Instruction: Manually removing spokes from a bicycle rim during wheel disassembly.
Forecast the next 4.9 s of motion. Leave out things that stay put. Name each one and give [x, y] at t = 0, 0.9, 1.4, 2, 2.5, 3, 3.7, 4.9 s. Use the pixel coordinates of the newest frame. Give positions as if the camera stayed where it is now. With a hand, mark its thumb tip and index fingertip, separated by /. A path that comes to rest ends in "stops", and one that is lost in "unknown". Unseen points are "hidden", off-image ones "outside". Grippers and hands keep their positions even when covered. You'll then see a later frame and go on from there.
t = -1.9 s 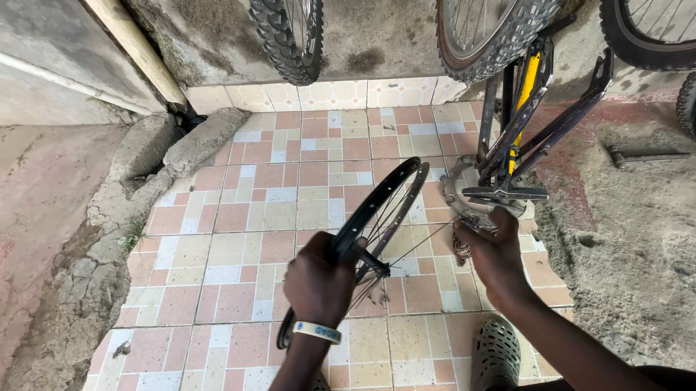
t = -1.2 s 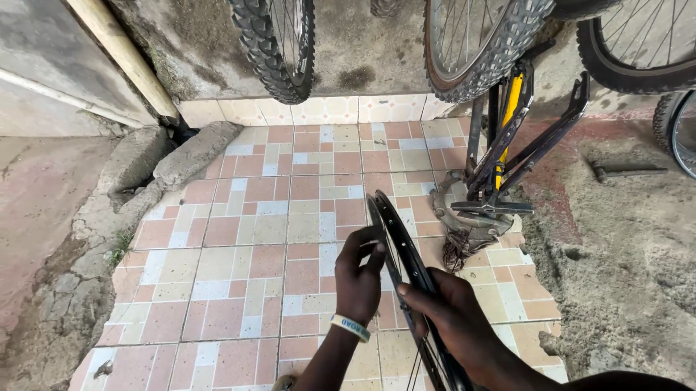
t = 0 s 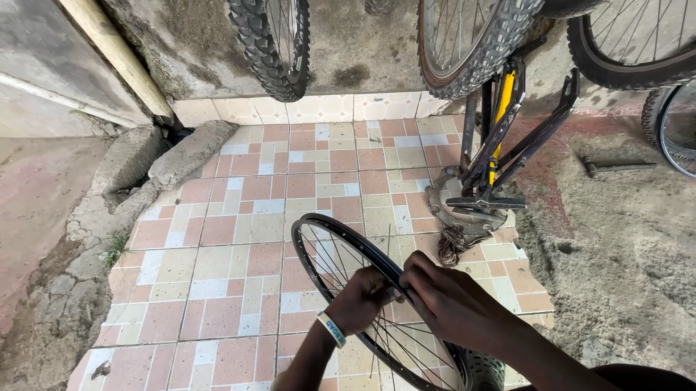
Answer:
black tireless bicycle wheel with spokes: [381, 302] [378, 297] [407, 300] [420, 307] [420, 307] [422, 307] [425, 306] [415, 311]
left hand: [403, 288]/[402, 299] [388, 284]/[386, 283] [407, 262]/[402, 262] [411, 288]/[418, 284] [418, 295]/[418, 292] [417, 299]/[427, 292] [423, 298]/[427, 295] [413, 292]/[414, 290]
right hand: [407, 291]/[409, 296] [399, 279]/[395, 278] [415, 256]/[406, 251] [429, 292]/[428, 286] [430, 292]/[424, 285] [436, 299]/[430, 294] [438, 296]/[441, 296] [424, 287]/[419, 282]

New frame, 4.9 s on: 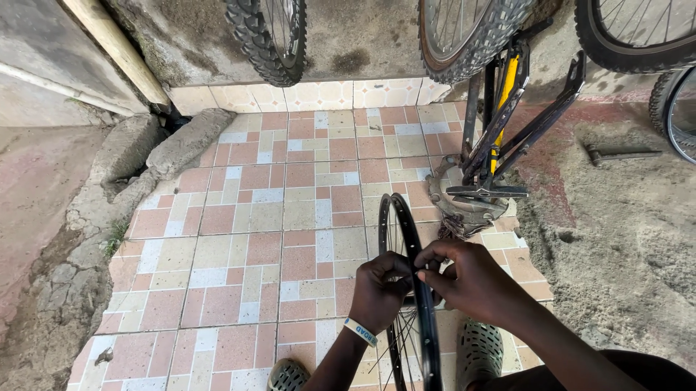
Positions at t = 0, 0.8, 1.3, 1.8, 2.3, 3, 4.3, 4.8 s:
black tireless bicycle wheel with spokes: [411, 299] [401, 288] [388, 293] [383, 300] [381, 302] [384, 298] [389, 306] [398, 300]
left hand: [410, 280]/[411, 278] [398, 267]/[398, 246] [386, 242]/[391, 238] [384, 246]/[393, 240] [386, 257]/[391, 250] [386, 262]/[398, 250] [401, 280]/[405, 263] [397, 271]/[406, 257]
right hand: [420, 275]/[416, 270] [410, 269]/[409, 260] [393, 269]/[382, 250] [385, 272]/[379, 260] [394, 262]/[386, 249] [399, 267]/[397, 253] [406, 270]/[404, 271] [416, 268]/[411, 270]

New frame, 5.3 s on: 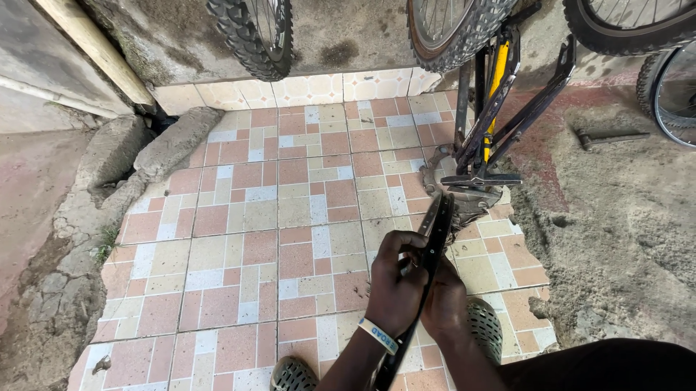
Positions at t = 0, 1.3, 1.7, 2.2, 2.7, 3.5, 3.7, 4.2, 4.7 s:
black tireless bicycle wheel with spokes: [418, 291] [417, 290] [406, 293] [400, 292] [407, 293] [419, 289] stops
left hand: [416, 274]/[422, 246] [418, 270]/[417, 248] [407, 280]/[406, 255] [401, 275]/[403, 261] [410, 263]/[404, 260] [415, 268]/[416, 270] stops
right hand: [423, 265]/[416, 247] [417, 261]/[408, 266] [407, 264]/[396, 267] [398, 268]/[389, 268] [407, 261]/[403, 259] [429, 273]/[425, 263] [424, 268]/[422, 260] [427, 265]/[430, 267] [423, 264]/[424, 264]

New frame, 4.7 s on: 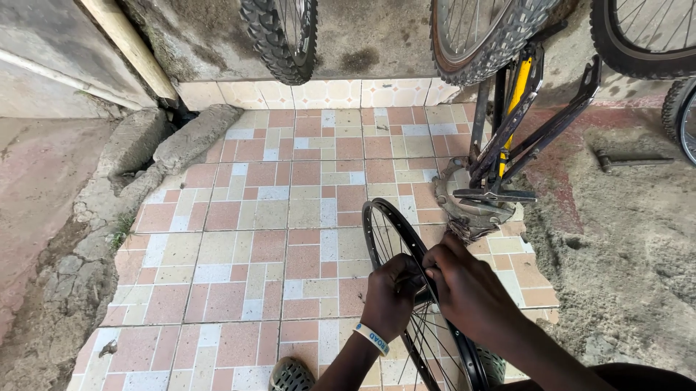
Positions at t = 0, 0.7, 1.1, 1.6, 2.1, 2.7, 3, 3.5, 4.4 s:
left hand: [419, 279]/[419, 279] [420, 279]/[424, 276] [421, 280]/[425, 278] [419, 281]/[422, 278] [418, 280]/[423, 279] [403, 273]/[404, 273] [401, 277]/[409, 275] [399, 267]/[405, 262] [412, 286]/[419, 283]
right hand: [431, 275]/[431, 274] [434, 279]/[428, 264] [435, 278]/[431, 265] [435, 275]/[430, 271] [435, 280]/[434, 273] [435, 268]/[432, 273] [437, 270]/[431, 272] [435, 252]/[430, 253] [430, 254]/[430, 260]

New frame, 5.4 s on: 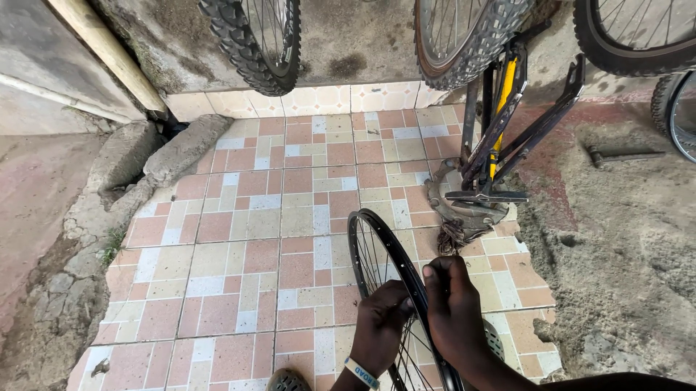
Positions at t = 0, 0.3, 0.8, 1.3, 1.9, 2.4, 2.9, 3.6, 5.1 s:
left hand: [412, 301]/[419, 308] [398, 302]/[398, 298] [390, 312]/[393, 304] [406, 302]/[417, 297] [406, 302]/[415, 297] [404, 307]/[413, 302] [405, 302]/[414, 302] [407, 307]/[400, 298] [374, 293]/[397, 270]
right hand: [430, 271]/[431, 277] [426, 275]/[424, 277] [432, 278]/[419, 273] [437, 282]/[428, 287] [410, 304]/[407, 292] [412, 302]/[406, 295] [414, 301]/[406, 290] [408, 305]/[395, 283] [452, 280]/[447, 277]

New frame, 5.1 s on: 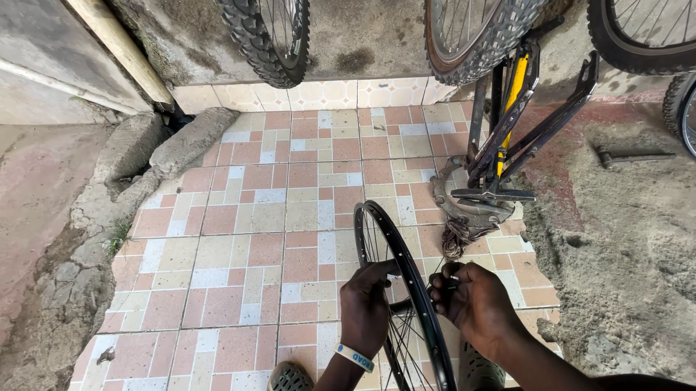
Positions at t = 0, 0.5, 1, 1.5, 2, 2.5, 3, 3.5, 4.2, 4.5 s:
left hand: [378, 289]/[401, 266] [385, 279]/[395, 259] [424, 324]/[443, 319] [422, 307]/[419, 313] [410, 312]/[410, 308] [406, 298]/[404, 296] [398, 296]/[395, 292] [407, 302]/[397, 300] [409, 298]/[411, 298] [404, 297]/[407, 299]
right hand: [456, 278]/[450, 275] [401, 295]/[411, 311] [419, 269]/[423, 279] [417, 254]/[422, 266] [408, 268]/[409, 281] [409, 268]/[409, 271] [404, 297]/[401, 285] [413, 304]/[410, 301] [415, 298]/[418, 292] [424, 283]/[423, 284]

